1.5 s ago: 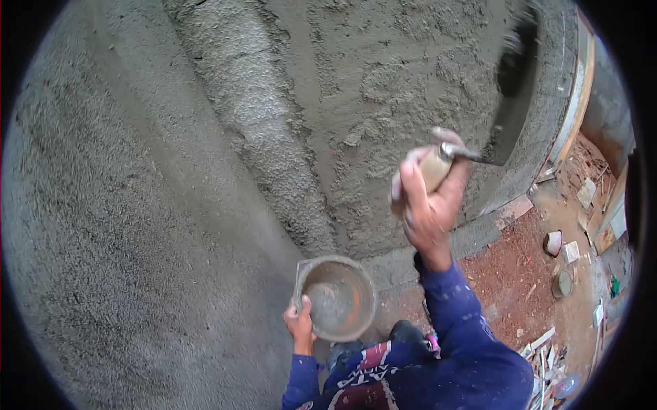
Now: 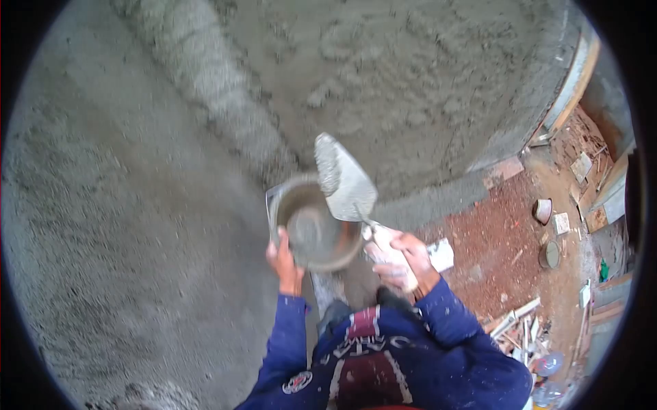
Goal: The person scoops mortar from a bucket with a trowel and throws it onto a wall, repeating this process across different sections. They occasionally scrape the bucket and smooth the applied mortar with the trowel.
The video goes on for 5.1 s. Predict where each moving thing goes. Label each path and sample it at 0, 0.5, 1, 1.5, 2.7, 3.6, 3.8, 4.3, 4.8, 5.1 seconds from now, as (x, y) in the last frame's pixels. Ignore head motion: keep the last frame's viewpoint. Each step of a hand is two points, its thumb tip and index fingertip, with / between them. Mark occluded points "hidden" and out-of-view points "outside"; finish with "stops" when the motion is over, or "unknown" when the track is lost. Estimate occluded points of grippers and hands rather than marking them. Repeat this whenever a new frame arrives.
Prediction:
mortar-coated bucket with wire handle: (314, 223) (309, 272) (347, 243) (423, 207) (318, 207) (461, 171) (446, 176) (455, 209) (466, 217) (497, 177)
steel trowel with wooden handle: (354, 200) (327, 95) (360, 240) (403, 241) (360, 225) (502, 185) (553, 132) hidden (492, 205) (485, 205)
left hand: (282, 230)/(286, 226) (284, 272)/(285, 268) (322, 241)/(318, 238) (409, 209)/(399, 190) (293, 201)/(293, 199) (440, 163)/(437, 162) (426, 162)/(422, 160) (437, 204)/(429, 207) (454, 220)/(443, 222) (485, 180)/(473, 165)
right hand: (394, 242)/(368, 236) (308, 116)/(312, 117) (388, 271)/(385, 253) (410, 266)/(408, 266) (371, 245)/(374, 233) (510, 214)/(497, 210) (561, 173)/(545, 155) (561, 18)/(568, 21) (511, 227)/(504, 221) (500, 231)/(496, 229)

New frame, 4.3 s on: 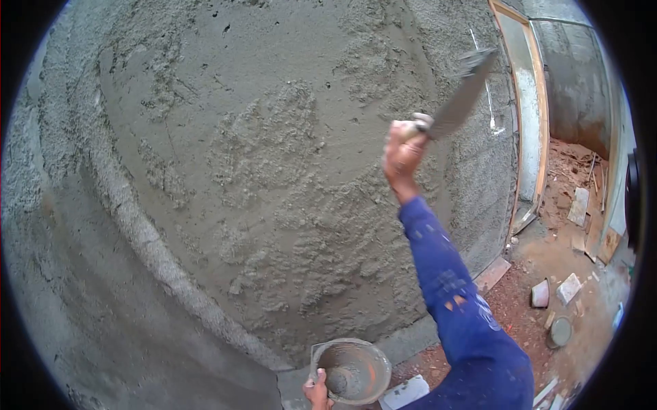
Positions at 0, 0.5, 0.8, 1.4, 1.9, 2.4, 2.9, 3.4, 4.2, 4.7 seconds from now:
mortar-coated bucket with wire handle: (350, 371) (344, 381) (344, 354) (320, 356) (316, 354) (316, 365) (304, 376) (298, 394) hidden hidden
steel trowel with wooden handle: (452, 113) (368, 371) (347, 375) (335, 376) (328, 346) (339, 358) (328, 343) (304, 408) (245, 353) (215, 315)
left hand: (322, 370)/(322, 371) (318, 385)/(317, 386) (316, 361)/(309, 349) (284, 360)/(286, 353) (277, 361)/(275, 349) (286, 371)/(274, 354) (290, 384)/(276, 365) (273, 400)/(267, 377) unknown
right hand: (396, 125)/(410, 117) (399, 386)/(394, 381) (370, 394)/(371, 392) (362, 389)/(366, 384) (354, 377)/(354, 367) (364, 391)/(364, 382) (349, 375)/(355, 369) outside unknown

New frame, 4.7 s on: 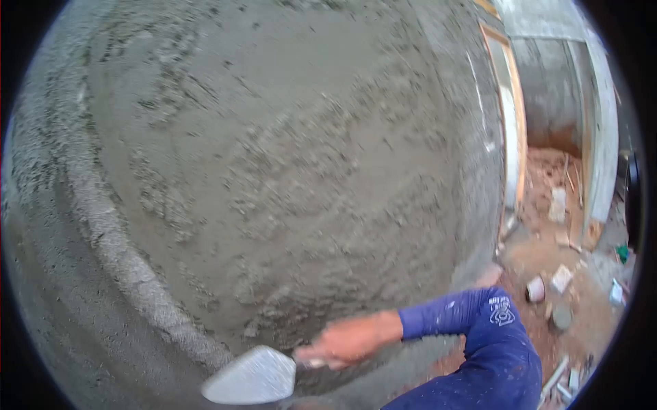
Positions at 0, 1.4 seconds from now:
steel trowel with wooden handle: (267, 373) (570, 337)
left hand: outside/(296, 408) (516, 313)/(512, 309)
right hand: (333, 361)/(303, 357) (566, 343)/(567, 346)

